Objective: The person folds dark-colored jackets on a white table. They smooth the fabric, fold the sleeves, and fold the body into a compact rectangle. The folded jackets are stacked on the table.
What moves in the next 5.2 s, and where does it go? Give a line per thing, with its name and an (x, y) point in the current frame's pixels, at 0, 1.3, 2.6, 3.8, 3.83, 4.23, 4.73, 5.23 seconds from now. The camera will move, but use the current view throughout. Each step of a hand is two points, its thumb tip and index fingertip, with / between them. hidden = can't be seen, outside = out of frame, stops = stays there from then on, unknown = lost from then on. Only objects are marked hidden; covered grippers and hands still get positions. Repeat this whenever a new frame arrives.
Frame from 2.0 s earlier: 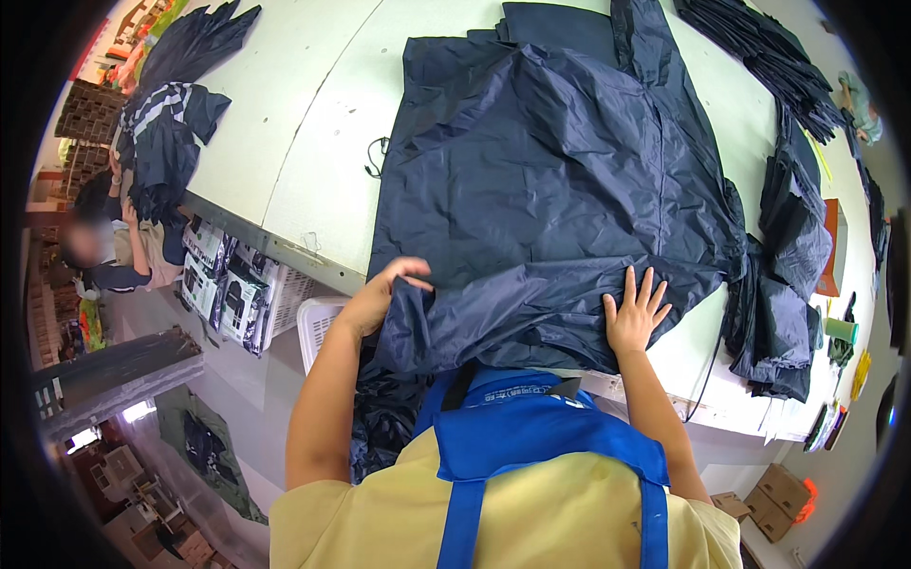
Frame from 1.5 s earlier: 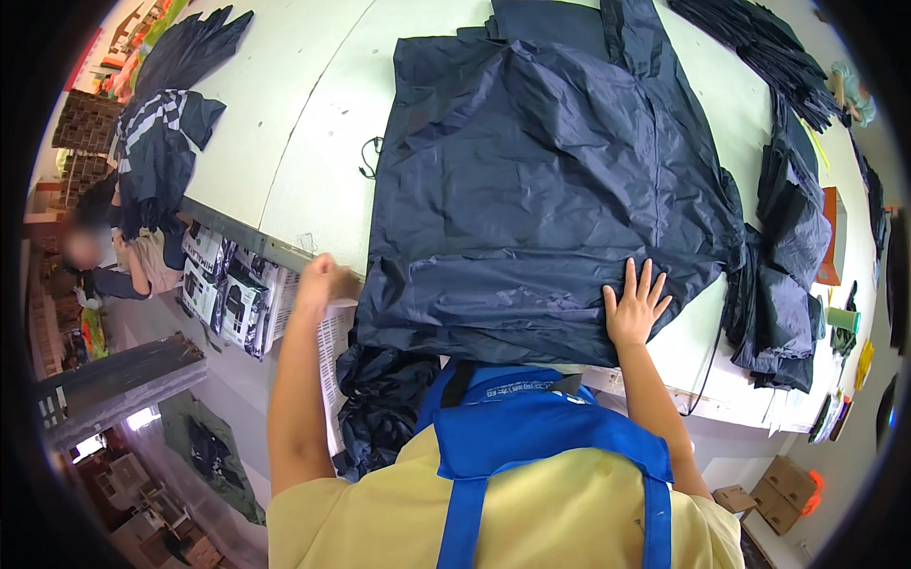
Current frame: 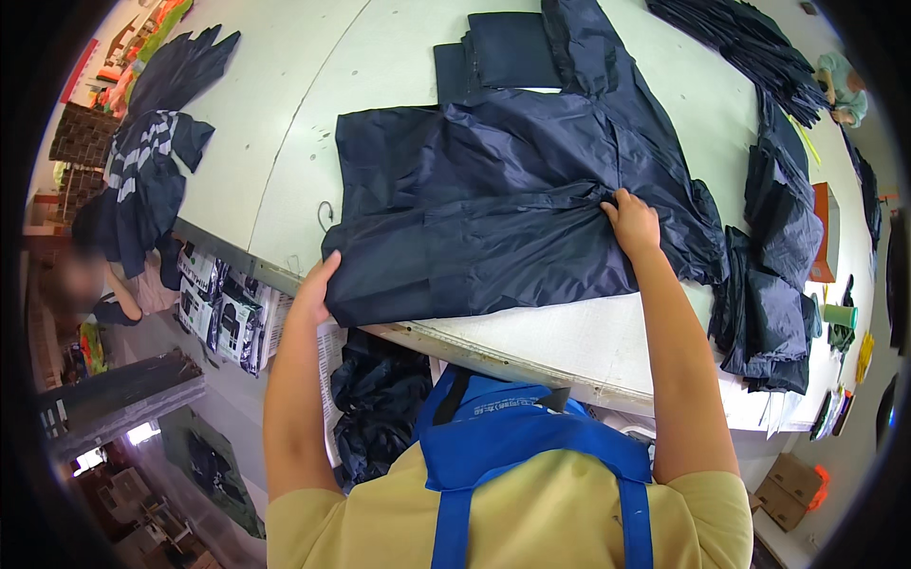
dark navy rain jacket: (520, 206) (513, 248) (515, 235) (498, 240) (498, 243) (499, 235) (495, 282) (534, 290)
left hand: (340, 254)/(350, 252) (366, 139)/(363, 139) (568, 259)/(571, 236) (379, 137)/(364, 142) (380, 135)/(365, 137) (351, 148)/(342, 136) (333, 314)/(332, 306) (413, 288)/(410, 246)
right hand: (611, 204)/(623, 201) (646, 257)/(661, 229) (576, 225)/(576, 189) (614, 201)/(627, 176) (619, 187)/(636, 167) (651, 197)/(659, 184) (612, 348)/(614, 351) (690, 310)/(693, 264)

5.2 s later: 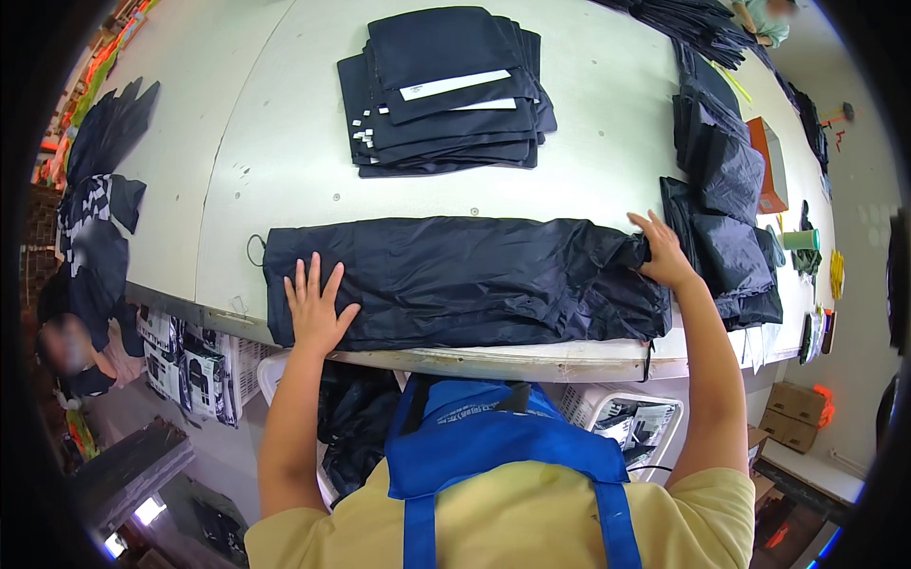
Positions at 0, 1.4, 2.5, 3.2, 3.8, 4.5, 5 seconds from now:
dark navy rain jacket: (470, 282) (490, 278) (499, 274) (536, 266) (540, 266) (568, 263) (580, 273)
folded dark rain pants: (730, 174) (730, 174) (730, 174) (730, 174) (729, 171) (452, 274) (464, 270)
left hand: (353, 306)/(341, 265) (364, 304)/(354, 262) (458, 301)/(439, 239) (448, 307)/(451, 265) (439, 315)/(442, 275) (377, 292)/(352, 257) (473, 316)/(474, 260)
right hand: (637, 267)/(630, 221) (656, 267)/(687, 240) (485, 217)/(454, 210) (663, 172)/(671, 174) (725, 195)/(710, 192) (530, 257)/(527, 236) (660, 260)/(684, 253)

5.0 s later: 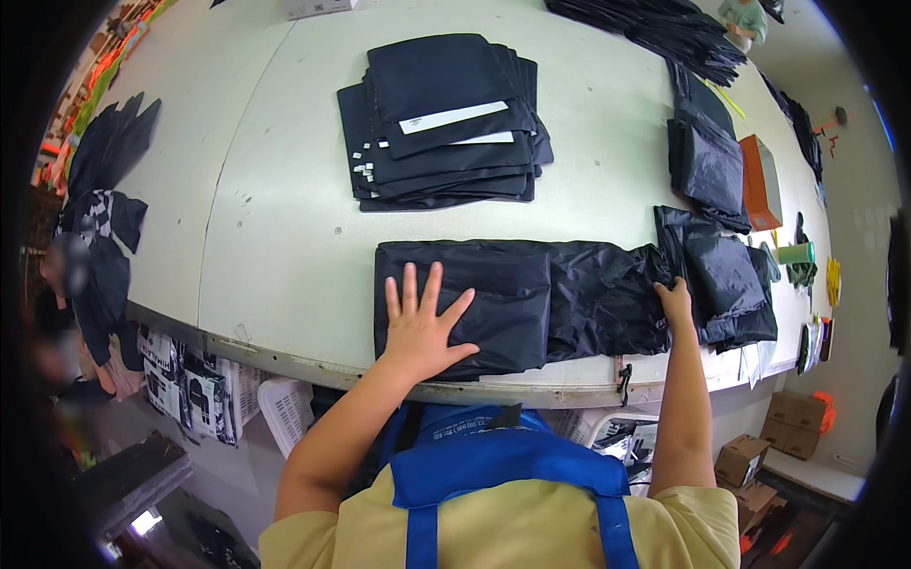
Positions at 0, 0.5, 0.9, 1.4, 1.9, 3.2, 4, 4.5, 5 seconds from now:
dark navy rain jacket: (576, 302) (601, 246) (552, 241) (534, 249) (547, 267) (528, 299) (520, 313) (547, 293) (544, 300)
folded dark rain pants: (464, 306) (486, 275) hidden hidden hidden hidden hidden hidden hidden
navy Himalaya packaging pouch: (436, 88) (436, 88) (436, 88) (436, 88) (436, 88) (436, 88) (436, 88) (427, 84) (406, 254)
left hand: (474, 347)/(474, 294) (557, 297)/(557, 249) (459, 288)/(470, 258) (445, 260)/(446, 238) (465, 336)/(478, 300) (485, 300)/(469, 291) (530, 362)/(529, 336) (386, 140)/(386, 134) (436, 334)/(431, 303)
right hand: (655, 284)/(679, 275) (661, 227)/(656, 190) (523, 321)/(515, 292) (525, 349)/(578, 307) (560, 361)/(554, 330) (575, 319)/(564, 298) (530, 363)/(567, 300) (551, 344)/(592, 291) (554, 348)/(579, 291)

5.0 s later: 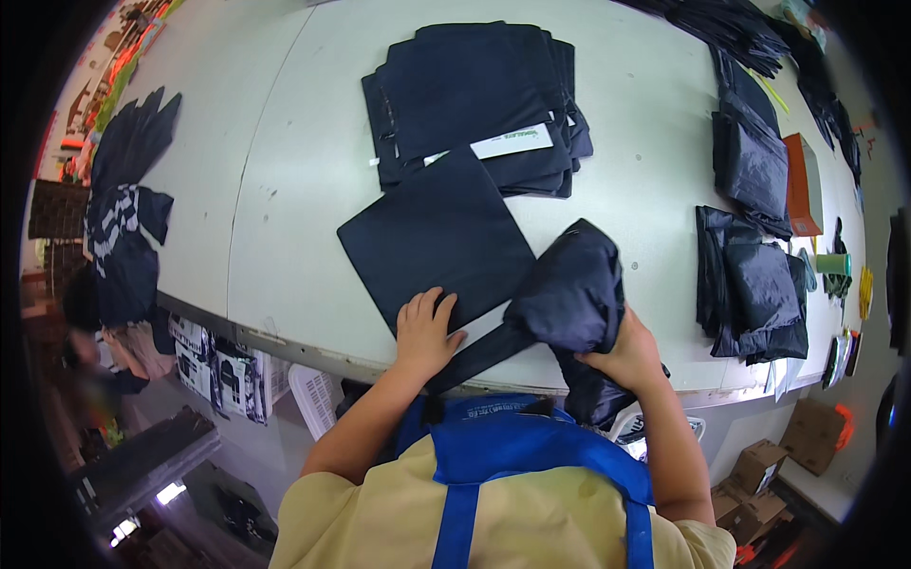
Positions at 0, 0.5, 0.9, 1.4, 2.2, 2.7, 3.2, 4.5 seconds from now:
dark navy rain jacket: (576, 306) (561, 369) (577, 332) (570, 371) (554, 370) (578, 355) (572, 360) (507, 302)
navy Himalaya packaging pouch: (437, 249) (437, 266) (501, 232) (570, 222) (560, 274) (568, 265) (566, 266) (563, 347)
left hand: (464, 331)/(461, 300) (470, 325)/(482, 312) (501, 337)/(505, 322) (507, 320)/(498, 275) (491, 359)/(508, 344) (558, 344)/(534, 300) (569, 346)/(544, 297) (496, 310)/(486, 306)
right hand: (582, 357)/(614, 298) (546, 361)/(543, 292) (563, 335)/(604, 274) (569, 317)/(568, 284) (563, 294)/(593, 253) (576, 299)/(582, 253) (553, 281)/(564, 239) (530, 276)/(536, 248)

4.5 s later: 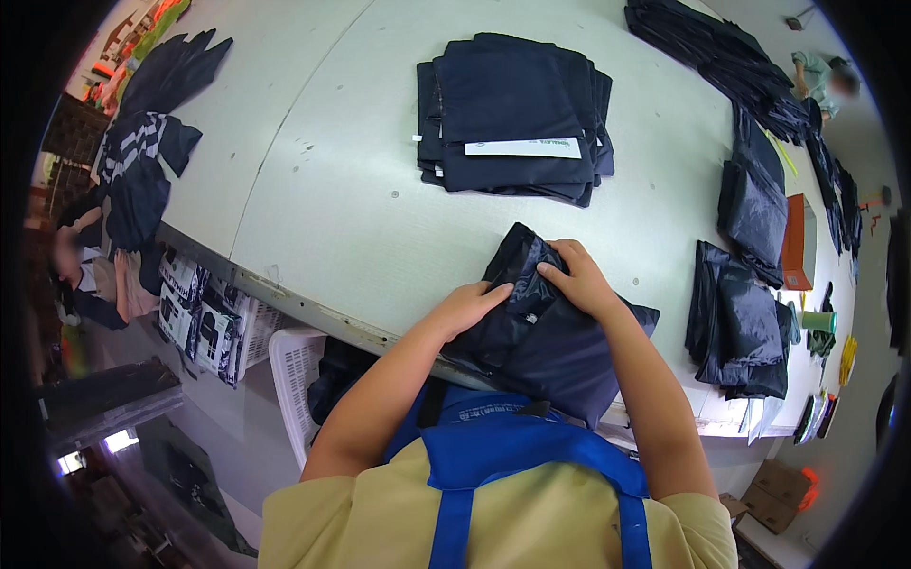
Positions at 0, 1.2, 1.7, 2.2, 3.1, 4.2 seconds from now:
dark navy rain jacket: (515, 292) (531, 331) (537, 324) (543, 308) hidden hidden
navy Himalaya packaging pouch: (562, 341) (566, 351) (565, 341) (577, 323) (575, 318) (572, 311)
left hand: (505, 297)/(493, 295) (509, 287)/(508, 270) (476, 319)/(473, 308) (486, 322)/(490, 308) (522, 311)/(526, 294) (509, 349)/(502, 336)
right hand: (544, 268)/(551, 246) (547, 296)/(558, 279) (566, 279)/(568, 274) (515, 335)/(514, 318) (563, 298)/(561, 282) (520, 342)/(517, 339)

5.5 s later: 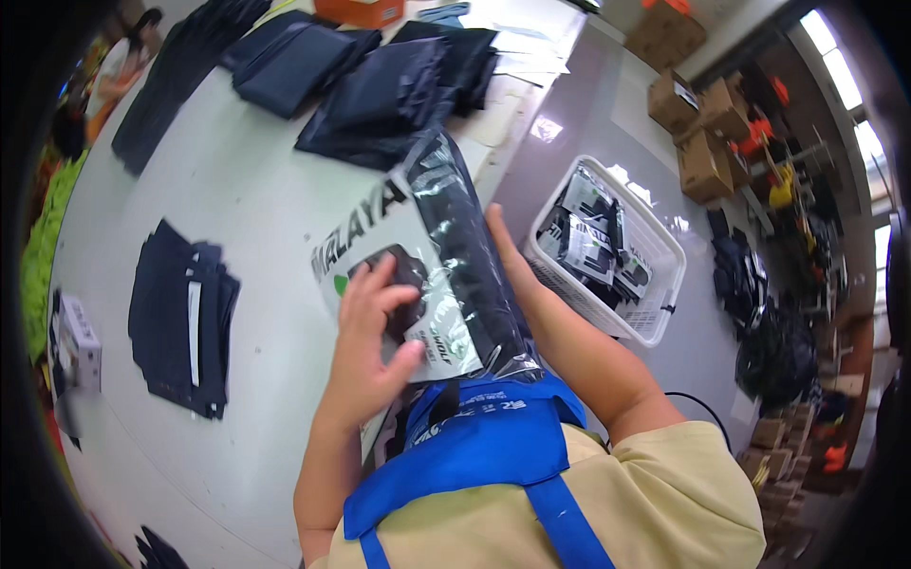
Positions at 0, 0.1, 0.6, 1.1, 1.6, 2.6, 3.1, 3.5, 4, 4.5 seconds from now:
navy Himalaya packaging pouch: (420, 277) (454, 284) (694, 266) (655, 263) hidden hidden hidden hidden hidden hidden
dark navy rain jacket: hidden hidden hidden hidden (472, 495) (461, 536) outside (163, 496) (213, 386) (206, 414)
left hand: (410, 347)/(396, 290) (460, 355)/(460, 303) (629, 316)/(636, 279) (503, 314)/(488, 280) (473, 456)/(458, 461) (510, 567)/(492, 565) unknown
right hand: (490, 217)/(424, 243) (554, 228)/(473, 251) (740, 299)/(725, 288) (665, 275)/(664, 278) (434, 362)/(409, 356) (363, 444)/(328, 446) outside unknown

